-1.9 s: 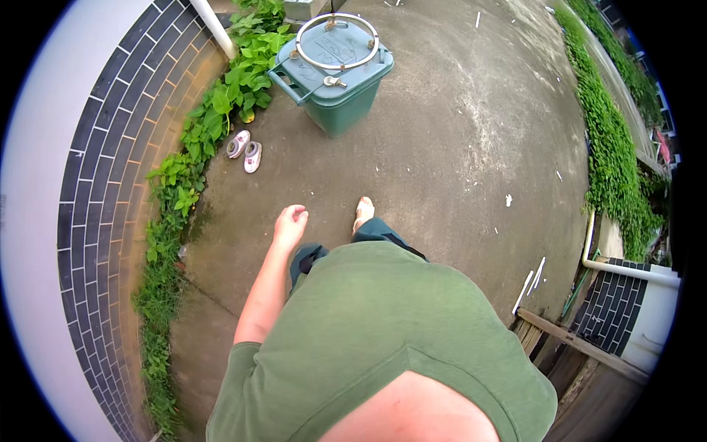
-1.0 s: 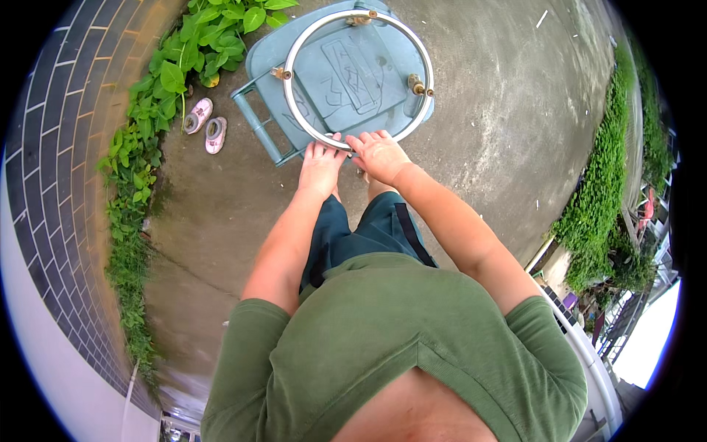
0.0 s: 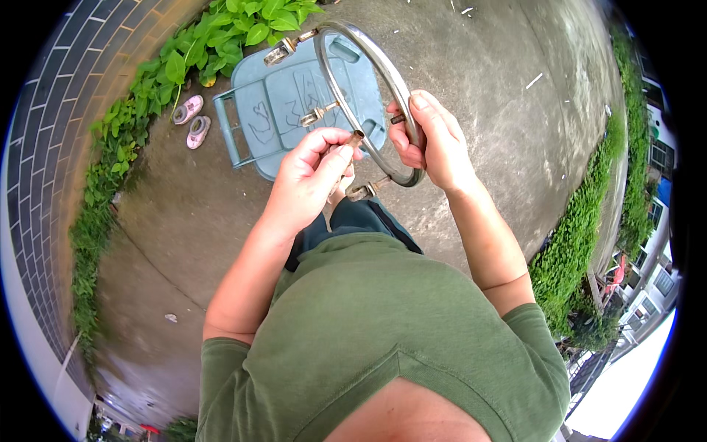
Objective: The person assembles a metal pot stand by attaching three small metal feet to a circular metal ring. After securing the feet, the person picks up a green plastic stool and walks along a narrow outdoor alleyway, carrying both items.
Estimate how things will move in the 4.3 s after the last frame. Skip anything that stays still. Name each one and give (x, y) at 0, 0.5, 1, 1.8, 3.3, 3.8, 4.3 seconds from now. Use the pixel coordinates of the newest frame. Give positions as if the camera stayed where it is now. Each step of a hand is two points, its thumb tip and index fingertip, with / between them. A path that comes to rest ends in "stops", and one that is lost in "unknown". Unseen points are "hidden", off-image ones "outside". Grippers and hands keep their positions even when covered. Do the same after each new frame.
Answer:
circular metal ring stand: (370, 104) (269, 155) (229, 155) (230, 159) (247, 165) (255, 157) (235, 159)
small metal caster foot: (345, 160) (314, 183) (278, 188) (274, 191) (271, 176) (283, 173) (286, 183)
left hand: (342, 150)/(350, 142) (338, 165)/(346, 154) (319, 170)/(323, 159) (320, 172)/(315, 160) (311, 157)/(307, 135) (326, 169)/(309, 147) (298, 148)/(329, 166)
right hand: (418, 98)/(393, 112) (377, 125)/(367, 132) (338, 139)/(337, 137) (338, 151)/(337, 133) (345, 143)/(330, 129) (351, 139)/(339, 124) (351, 144)/(341, 125)

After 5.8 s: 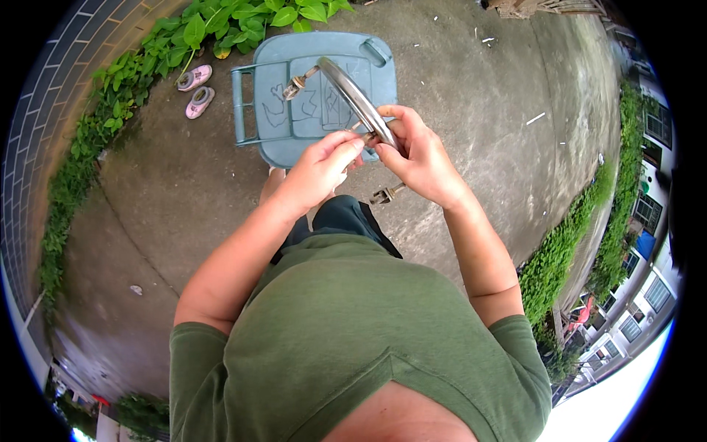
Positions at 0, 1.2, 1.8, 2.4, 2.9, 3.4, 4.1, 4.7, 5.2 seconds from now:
small metal caster foot: (353, 145) (349, 123) (359, 120) (345, 149) (353, 129) (345, 157) (350, 164) (357, 141) (367, 139)
left hand: (359, 146)/(363, 144) (358, 126)/(351, 114) (361, 137)/(357, 118) (360, 128)/(371, 137) (364, 121)/(359, 121) (363, 138)/(366, 141) (353, 138)/(367, 152) (358, 121)/(354, 117) (372, 137)/(372, 144)
right hand: (383, 145)/(381, 120) (377, 115)/(382, 108) (384, 114)/(388, 108) (384, 126)/(388, 116) (380, 123)/(384, 114) (379, 134)/(384, 122) (381, 141)/(384, 128) (385, 133)/(389, 122) (391, 131)/(395, 121)

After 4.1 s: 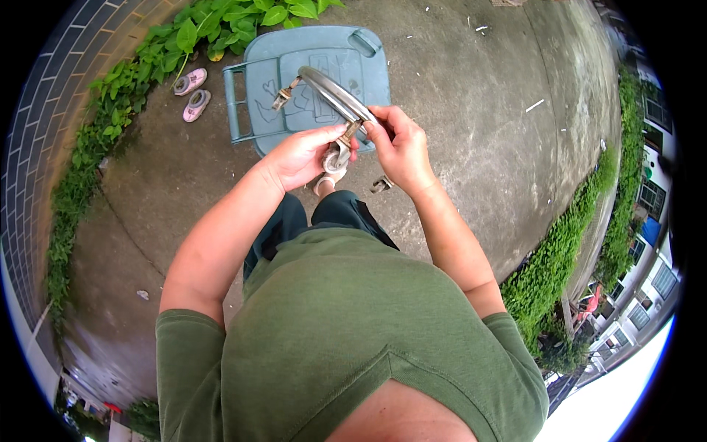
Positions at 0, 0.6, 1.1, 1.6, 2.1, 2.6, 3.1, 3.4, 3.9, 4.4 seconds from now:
circular metal ring stand: (346, 107) (353, 104) (355, 105) (356, 104) (357, 104) (353, 110) (357, 108) (355, 109) (369, 107) (368, 111)
small metal caster foot: (339, 151) (344, 127) (356, 126) (341, 132) (358, 114) (345, 149) (355, 113) (352, 126) (369, 104) (353, 139)
left hand: (341, 125)/(356, 139) (344, 107)/(341, 104) (360, 123)/(362, 130) (354, 113)/(361, 119) (358, 125)/(355, 119) (360, 134)/(368, 139) (355, 124)/(352, 113) (356, 129)/(354, 126) (372, 124)/(367, 103) (364, 116)/(375, 125)
right hand: (369, 126)/(372, 114) (373, 119)/(377, 108) (379, 116)/(383, 106) (380, 117)/(382, 107) (376, 116)/(381, 106) (379, 128)/(382, 116) (371, 112)/(376, 104) (375, 118)/(379, 109) (386, 103)/(388, 95) (389, 115)/(389, 107)

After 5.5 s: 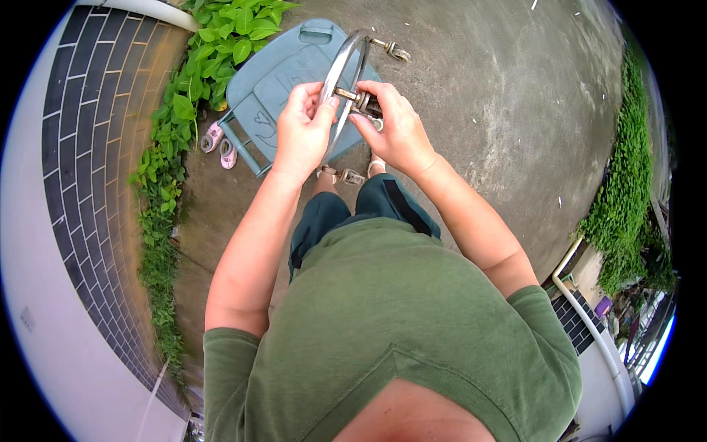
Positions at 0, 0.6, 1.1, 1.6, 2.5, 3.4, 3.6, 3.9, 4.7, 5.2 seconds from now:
circular metal ring stand: (341, 94) (353, 94) (353, 91) (355, 92) (355, 92) (320, 118) (323, 131) (336, 140) (341, 127) (317, 134)
small metal caster foot: (365, 103) (376, 128) (368, 104) (378, 116) (363, 106) (323, 179) (338, 200) (368, 207) (346, 203) (330, 215)
left hand: (336, 100)/(328, 88) (339, 110)/(335, 97) (347, 107)/(341, 95) (352, 112)/(346, 98) (350, 113)/(344, 99) (281, 132)/(282, 120) (341, 96)/(330, 90) (346, 100)/(335, 87) (337, 123)/(332, 99) (304, 151)/(293, 124)
right hand: (357, 119)/(363, 90) (365, 103)/(357, 119) (365, 109)/(367, 97) (374, 120)/(376, 93) (368, 113)/(366, 107) (364, 80)/(370, 63) (359, 90)/(364, 70) (361, 99)/(361, 85) (355, 112)/(353, 123) (404, 106)/(415, 81)

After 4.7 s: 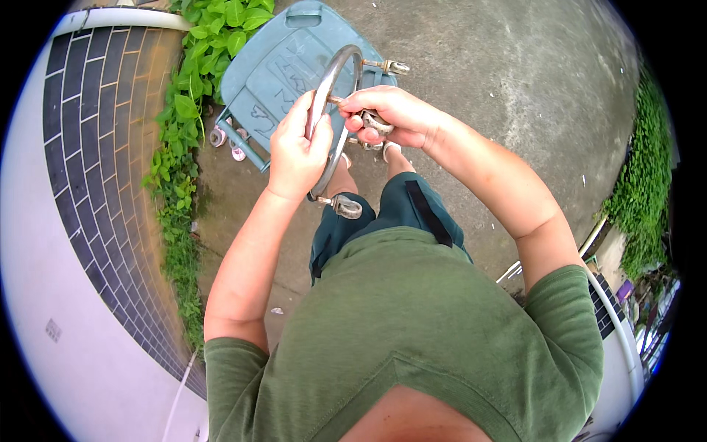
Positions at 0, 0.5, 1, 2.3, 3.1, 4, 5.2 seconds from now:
circular metal ring stand: (333, 122) (306, 132) (233, 153) (281, 119) (272, 89) (274, 113) hidden
small metal caster foot: (344, 206) (328, 220) (303, 217) (346, 178) hidden hidden hidden
left hand: (326, 117)/(318, 91) (292, 153)/(278, 124) (212, 165)/(198, 144) (236, 117)/(239, 104) (287, 92)/(306, 88) (281, 115)/(288, 127) unknown
right hand: (345, 102)/(346, 115) (407, 88)/(417, 59) (401, 116)/(401, 95) (373, 109)/(377, 94) (340, 121)/(349, 124) (325, 97)/(327, 117) (320, 127)/(311, 97)

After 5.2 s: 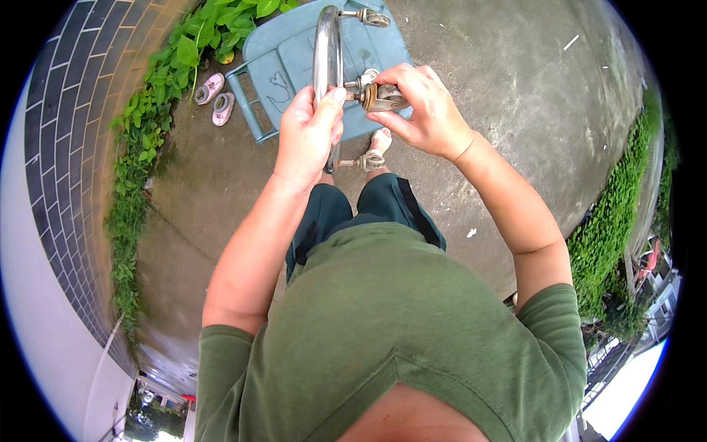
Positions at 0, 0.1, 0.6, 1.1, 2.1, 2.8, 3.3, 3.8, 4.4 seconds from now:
right hand: (377, 117)/(381, 86) (375, 106)/(375, 100) (378, 116)/(374, 85) (366, 113)/(361, 118) (371, 110)/(363, 116) (359, 113)/(356, 99) (374, 111)/(372, 82) (373, 126)/(379, 109) (381, 127)/(384, 81)

